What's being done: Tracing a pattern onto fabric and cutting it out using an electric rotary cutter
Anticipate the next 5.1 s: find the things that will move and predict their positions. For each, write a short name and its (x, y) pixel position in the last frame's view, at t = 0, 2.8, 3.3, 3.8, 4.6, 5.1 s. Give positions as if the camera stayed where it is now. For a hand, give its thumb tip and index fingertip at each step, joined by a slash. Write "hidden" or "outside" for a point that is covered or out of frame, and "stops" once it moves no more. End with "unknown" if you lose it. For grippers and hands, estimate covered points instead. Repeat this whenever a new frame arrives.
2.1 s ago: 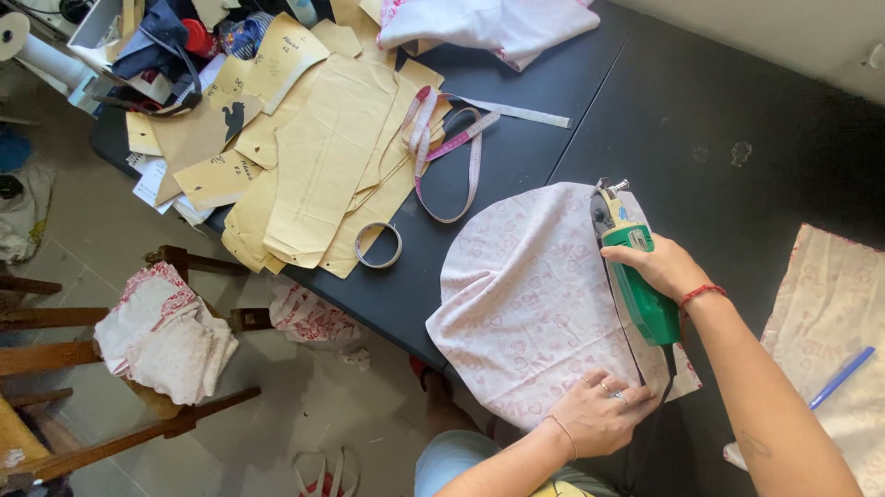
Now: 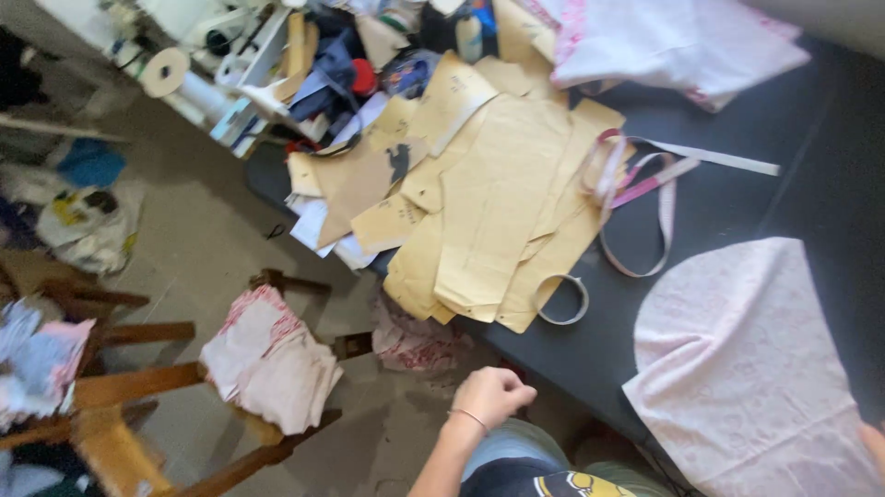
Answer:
rounded pink-print fabric piece: (747, 366) hidden (884, 286) (795, 332) (699, 292) (371, 398)
folded love-print fabric piece: hidden (756, 302) (744, 375) (806, 204) hidden hidden
left hand: (528, 392)/(526, 394) (747, 276)/(741, 247) outside outside (642, 314)/(643, 288) (293, 433)/(292, 431)

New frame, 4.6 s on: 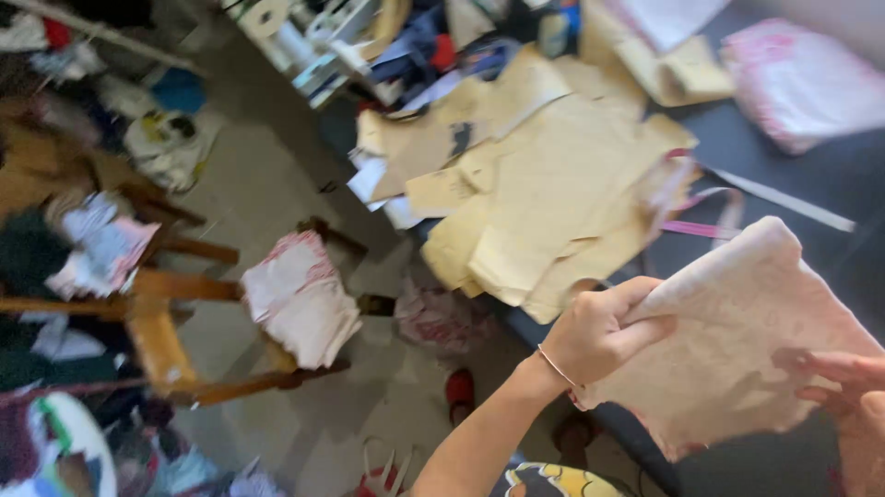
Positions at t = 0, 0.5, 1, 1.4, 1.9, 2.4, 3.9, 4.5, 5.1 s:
rounded pink-print fabric piece: (733, 338) (388, 362) (256, 351) (253, 280) (285, 277) stops
pink and white measuring tape: (691, 207) (691, 207) (691, 207) (691, 207) (691, 207) (691, 207) (691, 207) (701, 218) (776, 253)
bunch of long brown paper patterns: (546, 200) (546, 200) (546, 200) (546, 200) (546, 200) (546, 200) (543, 170) (535, 183) (543, 175)
left hand: (666, 331)/(673, 307) (310, 367)/(309, 366) (159, 351)/(157, 358) (232, 271)/(225, 259) (431, 409)/(444, 395) (527, 425)/(539, 409) (515, 268)/(513, 236) (511, 265)/(522, 240) (491, 238)/(513, 216)
right hand: (862, 393)/(834, 361) (451, 373)/(449, 345) (473, 361)/(472, 336) (465, 386)/(465, 362) (473, 429)/(473, 405) outside (629, 349)/(631, 328) (658, 259)/(642, 220) (677, 264)/(686, 242)

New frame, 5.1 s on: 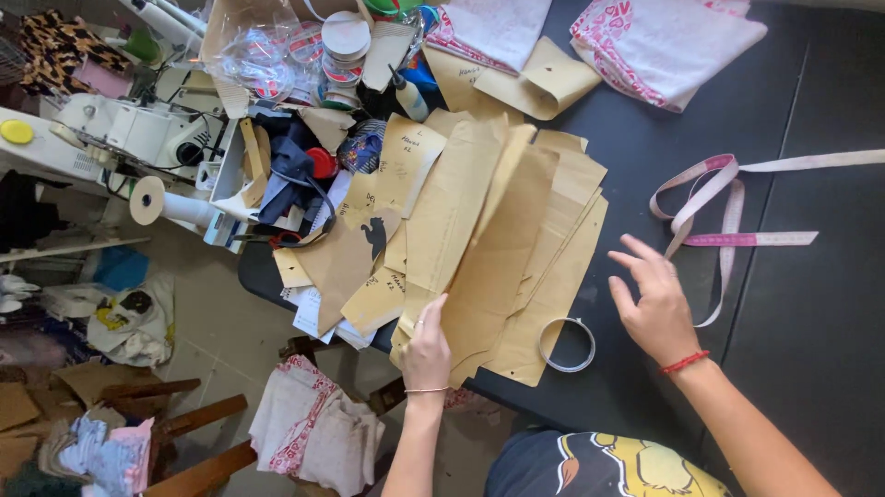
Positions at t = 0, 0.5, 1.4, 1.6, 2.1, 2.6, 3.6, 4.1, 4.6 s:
folded pink-print fabric bundle: (666, 48) (666, 48) (666, 48) (666, 48) (666, 49) outside (684, 41) stops
bunch of long brown paper patterns: (463, 221) (459, 216) (467, 240) (468, 243) (462, 256) (468, 254) (474, 230) (439, 213) (432, 215)
bunch of wide brown paper patterns: (553, 214) (553, 214) (553, 214) (553, 214) (553, 214) (553, 214) (548, 211) (500, 197) (517, 220)
left hand: (437, 324)/(446, 294) (458, 323)/(450, 303) (486, 332)/(470, 313) (485, 334)/(470, 318) (476, 341)/(466, 322) (484, 344)/(468, 319) (485, 334)/(460, 321) (428, 312)/(424, 308) (420, 309)/(414, 320)
right hand: (614, 277)/(611, 253) (523, 278)/(528, 251) (599, 223)/(606, 203) (671, 113)/(684, 105) (685, 69)/(688, 77) outside (554, 269)/(555, 255) (513, 264)/(516, 231) (541, 261)/(547, 242)

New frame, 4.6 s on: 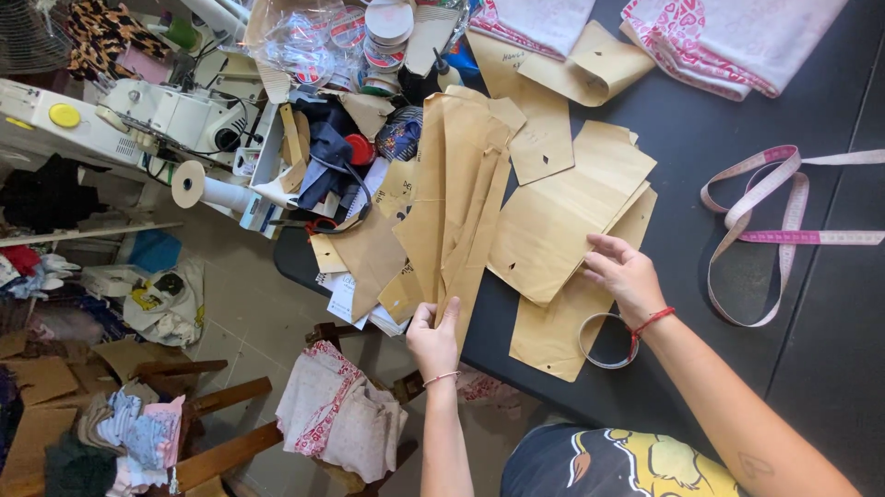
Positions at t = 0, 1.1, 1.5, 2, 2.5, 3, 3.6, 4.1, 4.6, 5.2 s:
bunch of long brown paper patterns: (463, 207) (465, 215) (462, 212) (503, 231) (518, 285) (509, 268) (507, 250) (510, 254) (528, 276) hidden
curled brown paper pattern: (595, 66) (595, 66) (595, 66) (631, 102) (542, 138) (617, 94) (667, 292) (648, 266) (596, 210) hidden
flat brown paper sleeve pattern: (526, 99) (526, 99) (526, 99) (526, 99) (526, 99) (560, 121) (644, 194) (638, 173) stops
bunch of wide brown paper patterns: (570, 210) (577, 269) (582, 233) (582, 233) (582, 233) (582, 233) (582, 233) (582, 233) (582, 233) hidden
left hand: (456, 301)/(449, 312) (460, 313)/(457, 334) (464, 317)/(465, 334) (493, 327)/(490, 334) (507, 367)/(505, 355) (507, 356)/(514, 366) (518, 345)/(518, 342) (540, 357)/(538, 351) (690, 409)/(700, 411) outside
right hand: (585, 255)/(591, 235) (622, 248)/(626, 242) (592, 103)/(613, 116) (671, 135)/(672, 134) (565, 101)/(561, 101) (620, 80)/(615, 72) (708, 262)/(718, 249) (703, 235)/(698, 223) (831, 345)/(803, 321) outside

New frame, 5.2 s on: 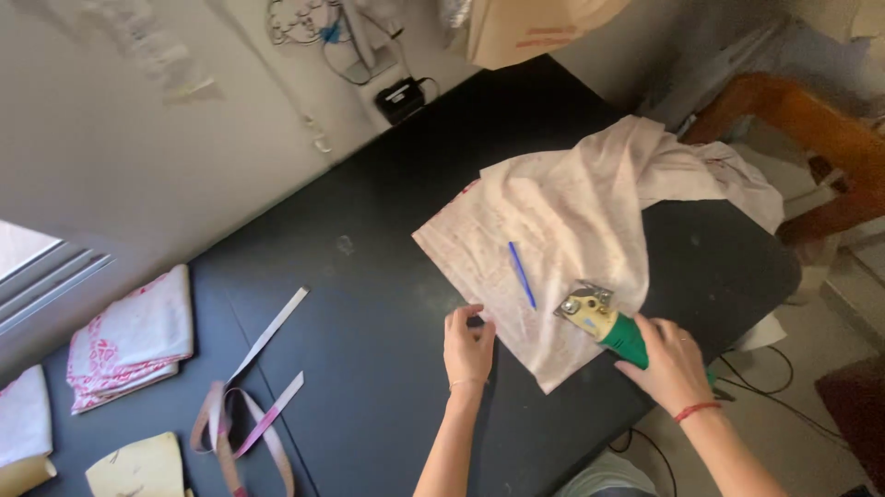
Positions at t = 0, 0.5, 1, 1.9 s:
green electric rotary cutter: (613, 326) (775, 253) (779, 187) (779, 187)
blue pen: (521, 275) (526, 278) (391, 392) hidden
large pale pink fabric length: (560, 242) (560, 242) (560, 242) (469, 284)
left hand: (490, 321)/(484, 314) (513, 299)/(509, 307) (406, 412)/(385, 400) unknown
right hand: (620, 365)/(636, 318) (718, 338)/(744, 305) (736, 268)/(759, 253) (720, 129)/(717, 141)

